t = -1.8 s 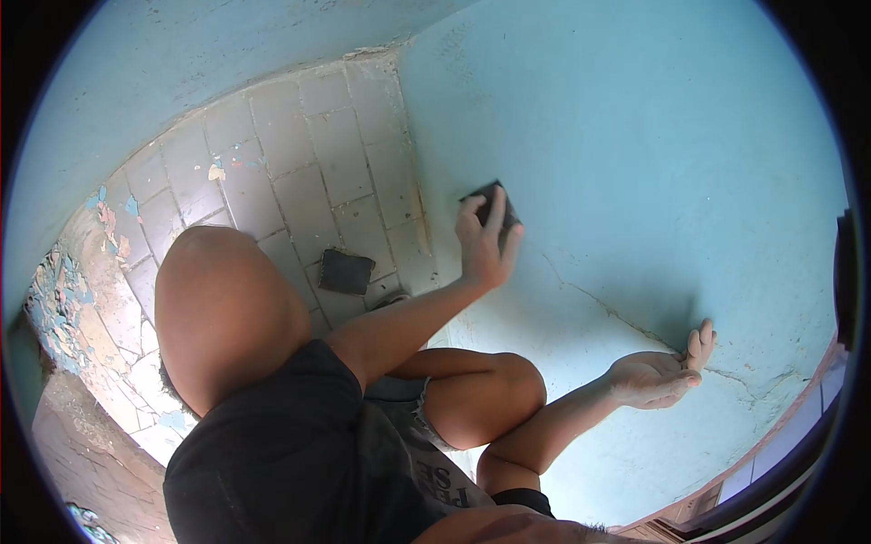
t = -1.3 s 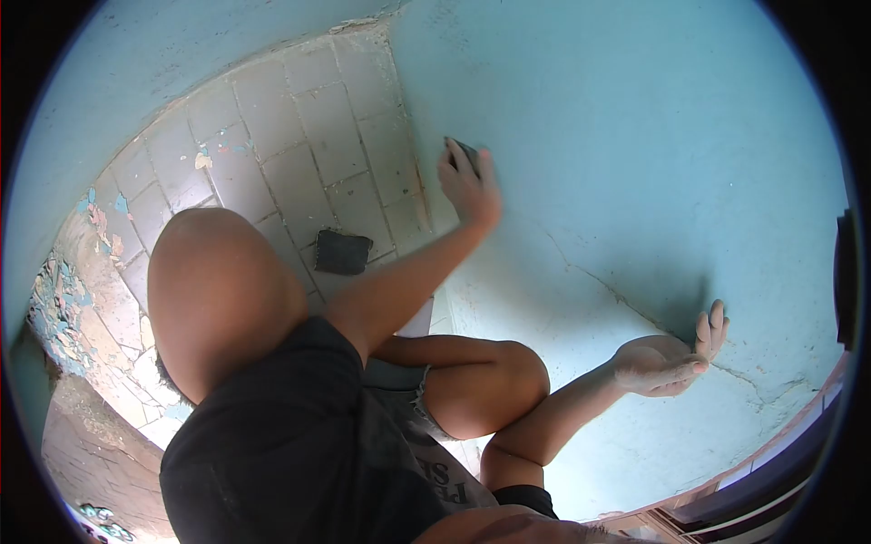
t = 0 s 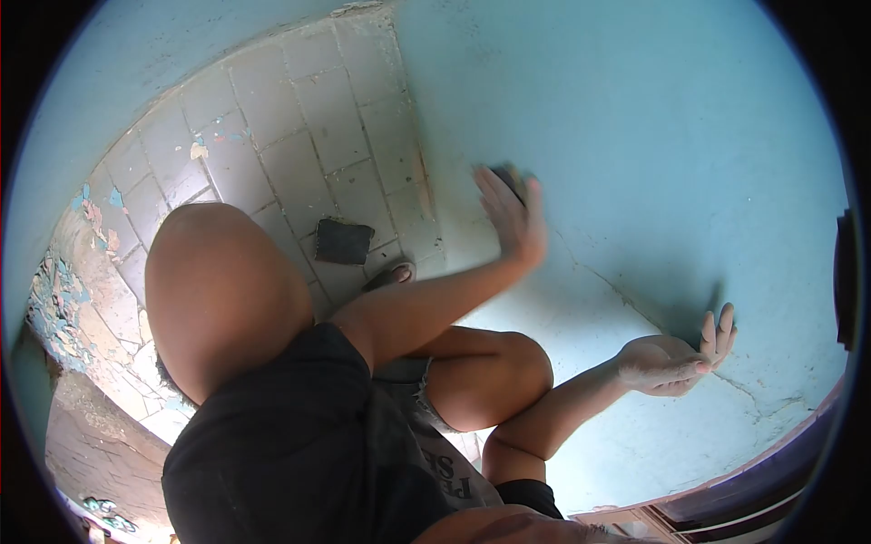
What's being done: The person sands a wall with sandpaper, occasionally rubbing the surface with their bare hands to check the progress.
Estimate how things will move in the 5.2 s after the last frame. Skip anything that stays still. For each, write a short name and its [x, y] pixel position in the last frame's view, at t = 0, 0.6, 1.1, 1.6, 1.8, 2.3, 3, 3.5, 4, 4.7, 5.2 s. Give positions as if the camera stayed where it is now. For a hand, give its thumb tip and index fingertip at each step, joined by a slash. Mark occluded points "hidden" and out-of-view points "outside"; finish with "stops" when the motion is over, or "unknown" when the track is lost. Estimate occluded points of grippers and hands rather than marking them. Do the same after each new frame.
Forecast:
folded black sandpaper: [505, 184] [455, 145] [487, 161] [516, 200] [486, 145] [448, 107] [507, 229] [513, 222] [468, 207] [549, 206] [492, 62]
left hand: [529, 181]/[480, 174] [479, 137]/[441, 143] [519, 158]/[469, 147] [552, 210]/[503, 172] [529, 145]/[476, 117] [471, 94]/[437, 94] [516, 202]/[488, 210] [540, 202]/[495, 193] [487, 184]/[453, 188] [602, 234]/[556, 169] [532, 49]/[479, 25]
right hand: [704, 370]/[713, 311] [700, 389]/[712, 325] [698, 369]/[708, 309] [706, 346]/[706, 290] [704, 341]/[701, 286] [703, 366]/[704, 300] [697, 356]/[700, 293] [700, 366]/[702, 298] [694, 360]/[695, 295] [689, 396]/[707, 323] [684, 431]/[706, 362]

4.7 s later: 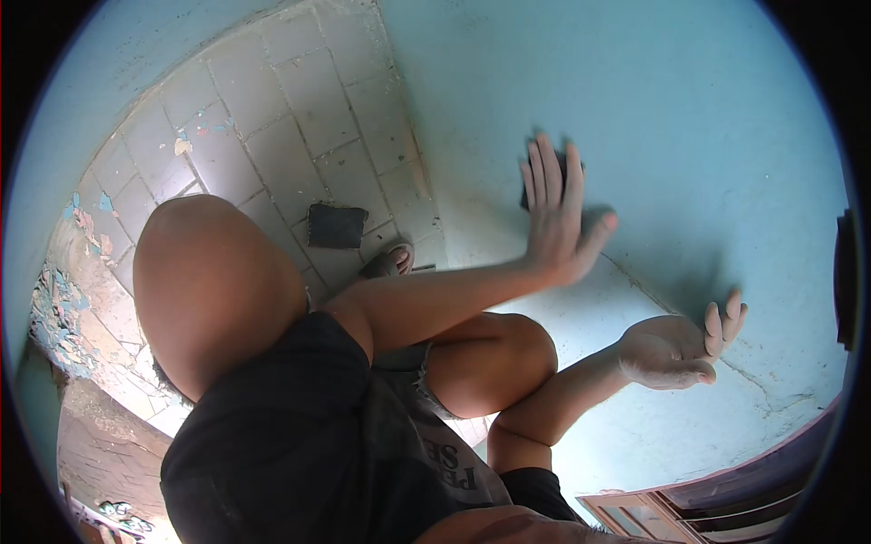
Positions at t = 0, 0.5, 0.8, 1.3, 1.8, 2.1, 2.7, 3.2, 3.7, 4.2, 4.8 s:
folded black sandpaper: [548, 181] [480, 30] [512, 15] outside [450, 4] outside [485, 11] outside [393, 10] [405, 8] [374, 3]
left hand: [606, 211]/[555, 141] [522, 14]/outside [572, 16]/outside [526, 9]/outside [506, 5]/outside outside [546, 10]/outside outside outside/[389, 3] [452, 36]/[411, 20] [371, 2]/outside
right hand: [701, 391]/[721, 312] [693, 427]/[719, 355] [704, 381]/[724, 322] [725, 320]/[721, 269] [742, 289]/[731, 246] [739, 293]/[724, 246] [728, 254]/[719, 219] [745, 284]/[729, 238] [733, 249]/[720, 216] [731, 255]/[719, 214] [741, 257]/[722, 209]

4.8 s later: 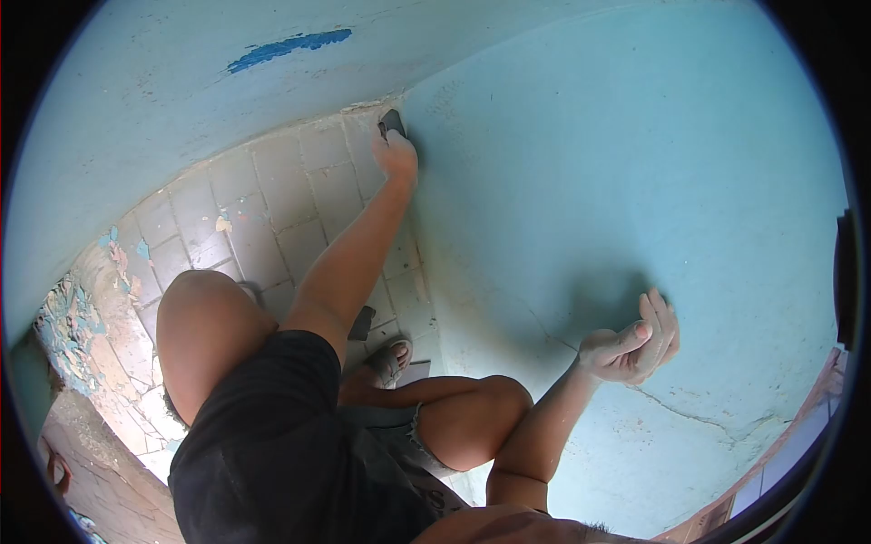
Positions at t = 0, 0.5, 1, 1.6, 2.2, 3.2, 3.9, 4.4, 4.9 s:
folded black sandpaper: [392, 126] [417, 124] [435, 142] [422, 147] [425, 159] [409, 119] [406, 113] [415, 157] [409, 145]
left hand: [390, 126]/[379, 115] [419, 136]/[411, 122] [448, 150]/[430, 135] [426, 138]/[413, 130] [435, 149]/[411, 149] [419, 117]/[398, 116] [421, 105]/[397, 113] [421, 164]/[406, 144] [415, 146]/[400, 134]
right hand: [653, 328]/[644, 296] [656, 442]/[665, 401] [647, 434]/[645, 396] [721, 381]/[714, 344] [690, 342]/[681, 298] [686, 356]/[676, 311] [677, 398]/[672, 347] [678, 407]/[676, 355] [680, 408]/[678, 356]

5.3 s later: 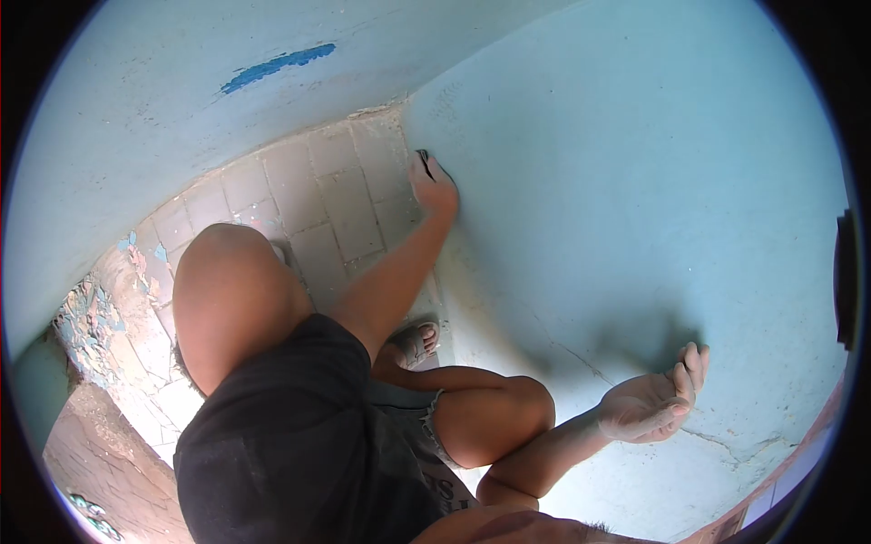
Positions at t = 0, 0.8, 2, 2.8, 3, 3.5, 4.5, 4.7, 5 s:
folded black sandpaper: [425, 163] [423, 192] [427, 197] [429, 207] [423, 155] [431, 104] [527, 136] [443, 109] [506, 108]
left hand: [430, 160]/[418, 151] [425, 184]/[414, 176] [436, 194]/[420, 187] [438, 194]/[419, 192] [440, 148]/[417, 141] [455, 110]/[429, 105] [573, 170]/[523, 116] [494, 114]/[452, 97] [552, 132]/[507, 85]
right hand: [678, 415]/[679, 362] [683, 374]/[673, 330] [675, 402]/[677, 347] [663, 387]/[663, 333] [664, 392]/[664, 337] [678, 398]/[676, 334] [679, 379]/[672, 316] [673, 399]/[671, 339] [675, 395]/[671, 337]

